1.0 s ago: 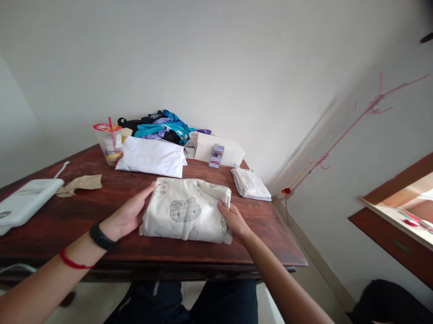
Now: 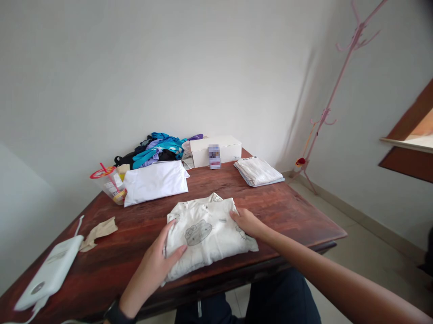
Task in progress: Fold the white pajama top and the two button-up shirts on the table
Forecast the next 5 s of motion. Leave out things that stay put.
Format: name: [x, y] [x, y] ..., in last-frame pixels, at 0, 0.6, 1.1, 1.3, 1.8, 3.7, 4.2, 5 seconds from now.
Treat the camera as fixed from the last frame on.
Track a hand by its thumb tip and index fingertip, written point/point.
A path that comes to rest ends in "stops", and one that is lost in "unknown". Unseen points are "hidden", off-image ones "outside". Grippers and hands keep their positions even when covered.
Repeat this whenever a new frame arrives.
white patterned pajama top: [205, 234] [204, 232] [204, 235] [205, 235] [202, 244] [201, 216] [203, 229] [168, 191]
left hand: [181, 245]/[174, 223] [206, 232]/[208, 214] [202, 229]/[200, 212] [205, 232]/[203, 213] [200, 223]/[201, 206] unknown
right hand: [229, 213]/[230, 219] [207, 233]/[206, 214] [208, 233]/[207, 216] [207, 234]/[207, 215] [204, 221]/[198, 208] [213, 227]/[207, 222] [240, 211]/[237, 213] [193, 171]/[191, 170]

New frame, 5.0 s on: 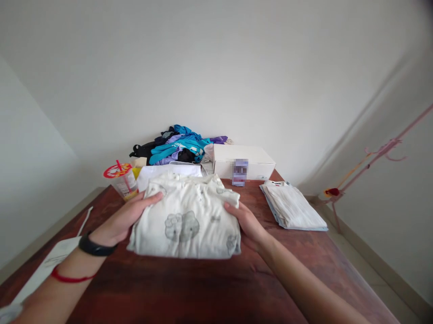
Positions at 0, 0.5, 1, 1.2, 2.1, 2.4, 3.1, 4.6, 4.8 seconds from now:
white patterned pajama top: [186, 219] [174, 191] stops
left hand: [163, 191]/[165, 189] [178, 201]/[180, 188] [193, 210]/[184, 193] [231, 239]/[233, 215] [227, 239]/[235, 240] [230, 239]/[239, 239] [232, 243]/[241, 245] [228, 236]/[233, 238] [229, 236]/[233, 239]
right hand: [223, 204]/[218, 197] [204, 200]/[205, 192] [240, 240]/[234, 236] [243, 240]/[237, 238] [236, 251]/[229, 245] [241, 253]/[232, 243] [247, 251]/[237, 246] [273, 215]/[265, 212] [276, 213]/[285, 198]

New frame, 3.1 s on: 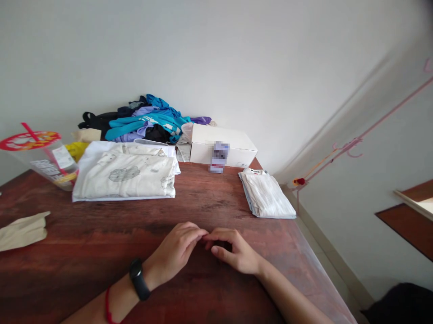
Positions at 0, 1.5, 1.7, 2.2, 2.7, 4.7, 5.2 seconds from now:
white striped button-up shirt: [267, 193] [267, 193] [267, 193] [265, 193] [264, 192] hidden [198, 278]
left hand: [197, 237]/[208, 239] [195, 230]/[200, 231] stops
right hand: [212, 250]/[202, 243] [246, 207]/[239, 202] [250, 202]/[261, 187] [268, 214]/[263, 192] [258, 203]/[263, 187] [222, 228]/[219, 212] [222, 233]/[217, 227]

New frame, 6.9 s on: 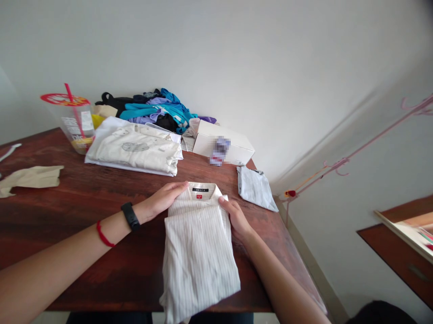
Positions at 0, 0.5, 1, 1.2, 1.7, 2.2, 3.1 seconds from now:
white striped button-up shirt: [200, 252] [201, 254] [201, 255] [202, 255] [201, 259] [202, 262] [201, 230]
left hand: [194, 184]/[197, 190] [196, 191]/[199, 193] [196, 192]/[198, 192] [195, 196]/[197, 187] [199, 216]/[207, 213] [198, 217]/[205, 212] [190, 184]/[192, 178]
right hand: [220, 198]/[215, 208] [218, 198]/[216, 204] [219, 197]/[215, 204] [217, 197]/[214, 202] [210, 209]/[207, 208] [209, 211]/[211, 216] [225, 192]/[235, 204]

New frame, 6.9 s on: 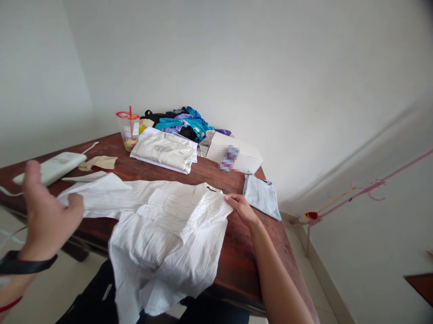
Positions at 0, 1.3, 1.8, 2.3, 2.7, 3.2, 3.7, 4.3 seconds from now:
white striped button-up shirt: [169, 234] [155, 232] [185, 248] [189, 244] [189, 241] [189, 238] [193, 235] [194, 234]
left hand: [96, 194]/[81, 165] [336, 296]/[318, 225] [194, 244]/[205, 226] [190, 209]/[194, 203] [203, 194]/[210, 181] [203, 193]/[199, 184] [208, 177]/[210, 176] [207, 193]/[204, 187]
right hand: [226, 196]/[225, 205] [252, 278]/[261, 245] [421, 319]/[432, 323] [338, 263]/[361, 286] [231, 211]/[237, 216] [226, 206]/[229, 206] [229, 189]/[231, 186] unknown

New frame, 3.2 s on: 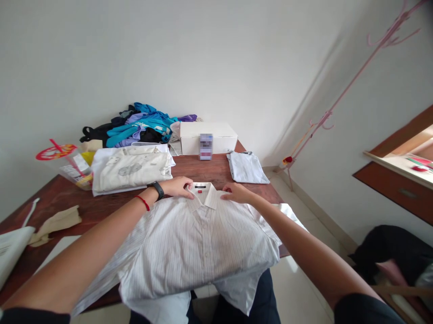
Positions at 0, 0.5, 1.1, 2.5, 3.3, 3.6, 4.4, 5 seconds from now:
left hand: [195, 198]/[188, 191] [193, 178]/[195, 176] [200, 195]/[194, 191] [196, 206]/[196, 188] [135, 238]/[136, 220] [126, 235]/[120, 220] [168, 234]/[171, 214] [160, 233]/[163, 212]
right hand: [221, 197]/[225, 196] [218, 181]/[219, 176] unknown

